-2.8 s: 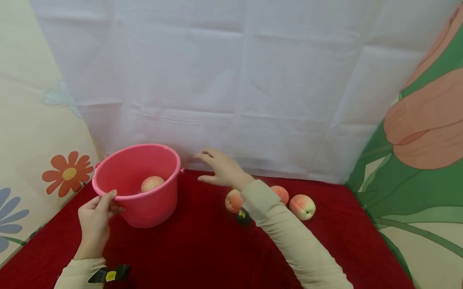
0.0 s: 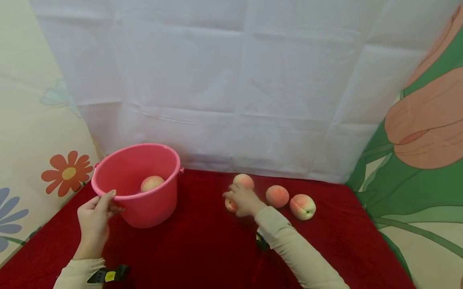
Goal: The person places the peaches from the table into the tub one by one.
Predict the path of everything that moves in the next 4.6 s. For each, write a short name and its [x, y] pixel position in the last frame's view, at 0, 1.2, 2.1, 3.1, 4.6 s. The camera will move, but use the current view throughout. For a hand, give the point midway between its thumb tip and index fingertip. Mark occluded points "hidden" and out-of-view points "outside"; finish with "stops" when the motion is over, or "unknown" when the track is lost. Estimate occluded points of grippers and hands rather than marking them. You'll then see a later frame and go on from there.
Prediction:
pink and yellow peach: [234, 202] [236, 194] [236, 184] [237, 173] [228, 159]
right hand: [232, 206] [233, 198] [232, 185] [235, 175] [226, 160]

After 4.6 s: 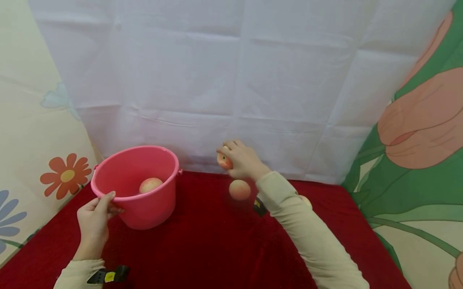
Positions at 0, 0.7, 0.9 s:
pink and yellow peach: [226, 160] [215, 158] [210, 158]
right hand: [224, 161] [213, 159] [209, 160]

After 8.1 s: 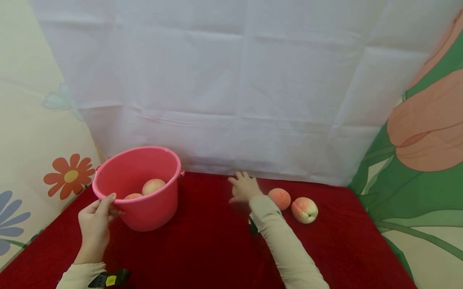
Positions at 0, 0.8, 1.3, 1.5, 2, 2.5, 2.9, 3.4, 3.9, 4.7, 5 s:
pink and yellow peach: hidden [239, 192] [240, 192] [239, 190] [241, 187] [239, 184] [241, 182] [243, 180] [243, 175] [242, 171] [242, 169]
right hand: [230, 192] [234, 195] [236, 197] [236, 196] [237, 191] [234, 188] [236, 185] [238, 184] [239, 179] [238, 175] [239, 173]

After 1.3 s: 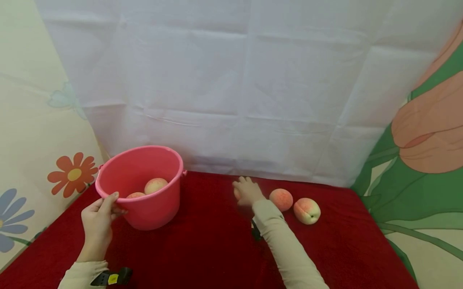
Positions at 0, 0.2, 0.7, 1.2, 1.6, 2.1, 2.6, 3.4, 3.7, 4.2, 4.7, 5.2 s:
pink and yellow peach: [242, 192] [241, 190] [243, 187] [241, 184] [243, 182] [245, 180] [245, 175] [244, 171] [244, 169] [244, 165] [243, 162] [241, 159]
right hand: [238, 197] [238, 196] [239, 191] [236, 188] [238, 185] [240, 184] [241, 179] [240, 175] [241, 173] [240, 170] [240, 166] [237, 162]

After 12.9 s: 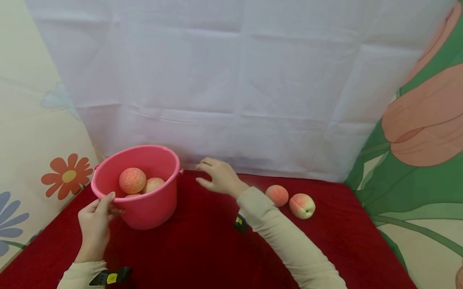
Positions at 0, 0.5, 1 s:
right hand: [196, 175] [208, 181] [222, 186]

